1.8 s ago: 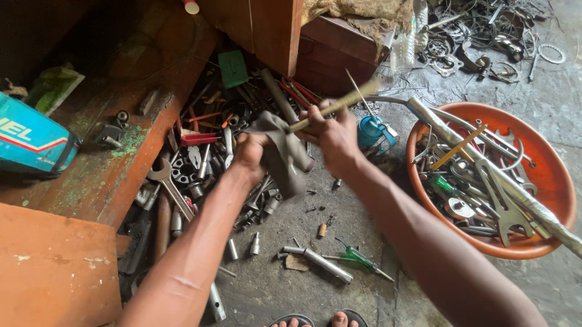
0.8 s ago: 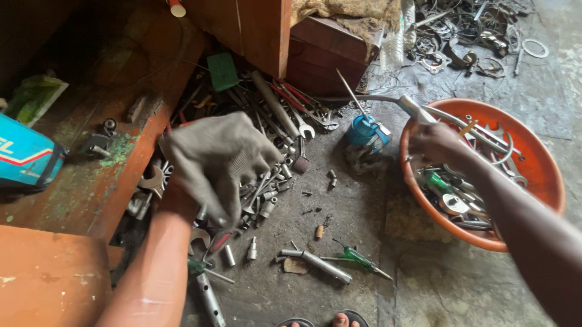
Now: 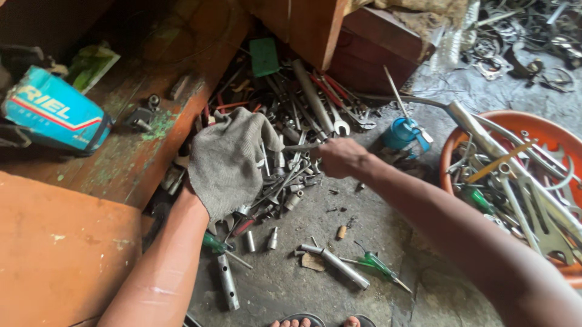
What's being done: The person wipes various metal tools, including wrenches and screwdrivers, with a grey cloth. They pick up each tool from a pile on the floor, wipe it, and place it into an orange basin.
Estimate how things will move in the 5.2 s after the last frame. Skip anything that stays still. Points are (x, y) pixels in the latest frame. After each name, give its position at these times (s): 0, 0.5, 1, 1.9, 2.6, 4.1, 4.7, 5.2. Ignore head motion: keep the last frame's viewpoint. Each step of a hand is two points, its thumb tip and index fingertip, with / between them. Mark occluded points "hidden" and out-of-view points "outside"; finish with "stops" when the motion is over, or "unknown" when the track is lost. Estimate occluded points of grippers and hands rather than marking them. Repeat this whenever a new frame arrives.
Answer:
grey cloth: (229, 162) (206, 160) (213, 169) (311, 155) (323, 169) (256, 138) (210, 155) (237, 164)
slim metal tool: hidden hidden (298, 170) (331, 148) (366, 128) hidden hidden hidden
left hand: (252, 156)/(271, 148) (224, 162)/(237, 152) (232, 167)/(239, 161) (316, 131)/(319, 137) (317, 155)/(321, 158) (244, 110)/(251, 116) (176, 128)/(201, 125) (224, 128)/(250, 145)
right hand: (326, 160)/(315, 161) (273, 178)/(285, 177) (304, 164)/(301, 166) (326, 152)/(324, 150) (383, 112)/(369, 121) (334, 168)/(335, 155) (289, 179)/(276, 179) (295, 159)/(301, 166)

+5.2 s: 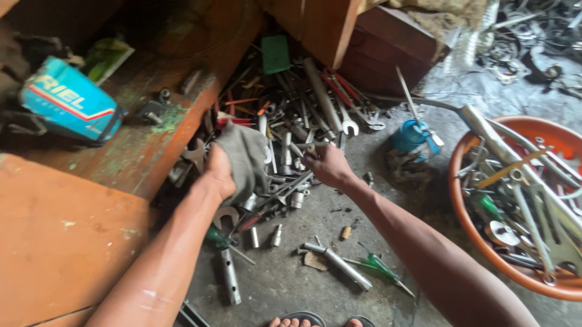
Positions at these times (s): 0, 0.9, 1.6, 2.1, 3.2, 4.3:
grey cloth: (244, 159) (286, 156) (308, 164) (320, 162) (274, 148) (214, 120)
small metal wrench: (298, 153) (331, 167) (328, 148) (344, 156) hidden hidden
left hand: (232, 123)/(257, 141) (279, 145)/(277, 146) (306, 166)/(305, 153) (327, 149)/(324, 159) (273, 113)/(273, 129) (200, 92)/(218, 106)
right hand: (302, 157)/(307, 164) (324, 173)/(328, 171) (337, 145)/(332, 159) (355, 146)/(341, 151) (496, 150)/(499, 141) (288, 128)/(262, 104)

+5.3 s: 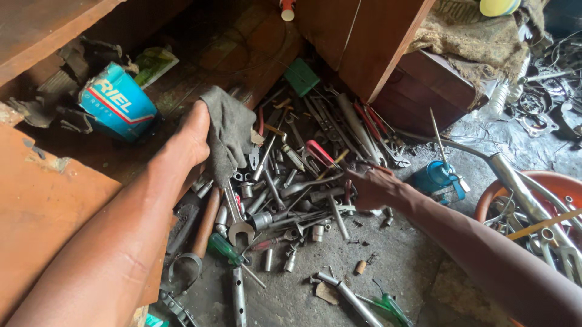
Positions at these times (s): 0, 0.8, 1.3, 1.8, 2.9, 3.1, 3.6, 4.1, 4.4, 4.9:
grey cloth: (228, 130) (241, 113) (224, 104) (238, 119) (253, 145) (252, 143) (257, 150) (307, 171) (299, 163) (295, 146)
open-ended steel spanner: hidden hidden hidden hidden hidden hidden (325, 137) (297, 124) (297, 169) (314, 168)
left hand: (213, 97)/(233, 106) (220, 82)/(242, 90) (207, 78)/(231, 89) (233, 94)/(247, 109) (232, 118)/(251, 126) (234, 119)/(253, 126) (235, 126)/(251, 129) (300, 140)/(301, 146) (286, 128)/(289, 131) (278, 132)/(280, 133)
right hand: (362, 194)/(340, 180) (326, 115)/(324, 112) (319, 89)/(319, 86) (321, 95)/(321, 92) (334, 139)/(336, 145) (330, 142)/(334, 149) (336, 142)/(332, 148) (312, 161)/(306, 160) (304, 175)/(303, 175) (328, 172)/(321, 172)

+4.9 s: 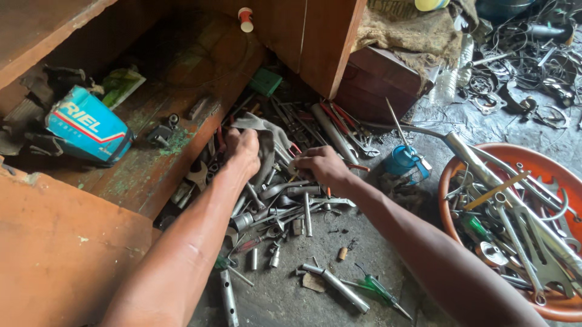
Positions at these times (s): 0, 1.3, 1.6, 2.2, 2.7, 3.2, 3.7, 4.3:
grey cloth: (268, 144) (292, 130) (294, 137) (305, 171) (284, 162) (287, 157) (282, 159) (249, 165)
open-ended steel spanner: (287, 162) (301, 99) (290, 93) (307, 113) (330, 116) (305, 158) (309, 148) hidden
left hand: (250, 132)/(253, 133) (288, 131)/(295, 124) (290, 137)/(288, 126) (308, 149)/(311, 145) (273, 134)/(281, 140) (281, 147)/(281, 146) (272, 146)/(274, 136) (240, 128)/(246, 135)
right hand: (299, 162)/(294, 163) (305, 124)/(295, 127) (307, 138)/(311, 133) (300, 129)/(298, 138) (332, 129)/(323, 132) (303, 156)/(300, 168) (314, 145)/(309, 156) (570, 129)/outside

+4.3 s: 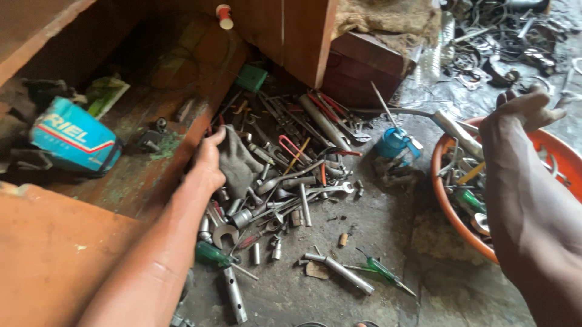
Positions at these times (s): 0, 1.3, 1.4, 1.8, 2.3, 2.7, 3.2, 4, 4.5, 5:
grey cloth: (236, 163) (206, 150) (215, 158) (204, 143) (226, 150) (236, 159) (254, 182) (248, 185) (226, 171) (250, 187)
T-shaped socket wrench: (292, 183) (292, 183) (292, 183) (287, 173) (279, 160) (273, 149) (247, 155) (254, 155) (242, 158) (260, 158)
left hand: (224, 128)/(231, 135) (170, 132)/(206, 121) (162, 138)/(208, 125) (209, 143)/(220, 142) (206, 150)/(219, 145) (230, 154)/(233, 146) (241, 159)/(250, 171) (246, 155)/(264, 173) (236, 167)/(240, 174) (261, 169)/(264, 171)
right hand: (543, 94)/(560, 104) (313, 154)/(312, 151) (307, 154)/(303, 152) (288, 188)/(306, 176) (295, 190)/(302, 172) (288, 156)/(292, 137) (257, 166)/(252, 146) (268, 158)/(273, 160) (268, 157)/(270, 157) (275, 163)/(281, 160)

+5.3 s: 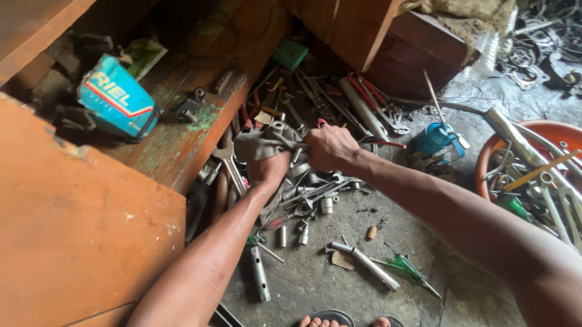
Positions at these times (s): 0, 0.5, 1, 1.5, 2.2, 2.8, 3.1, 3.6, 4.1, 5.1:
grey cloth: (268, 145) (295, 171) (290, 171) (293, 170) (285, 184) (266, 178) (299, 175) (293, 141) (334, 118) (287, 144)
T-shaped socket wrench: (296, 143) (305, 134) (295, 139) (302, 146) (293, 154) (312, 129) (293, 135) (290, 124) (278, 139) (276, 132)
left hand: (286, 148)/(285, 157) (291, 137)/(287, 146) (268, 130)/(292, 143) (277, 131)/(287, 145) (264, 137)/(272, 146) (257, 131)/(270, 147) (279, 126)/(302, 134) (279, 105)/(293, 122) (268, 123)/(273, 136) (274, 121)/(276, 134)
right hand: (320, 151)/(321, 154) (323, 141)/(321, 142) (301, 144)/(305, 142) (314, 151)/(318, 149) (314, 147)/(306, 152) (343, 139)/(338, 139) (323, 144)/(319, 142) (294, 149)/(286, 139) (350, 100)/(343, 98) (286, 159)/(304, 155)

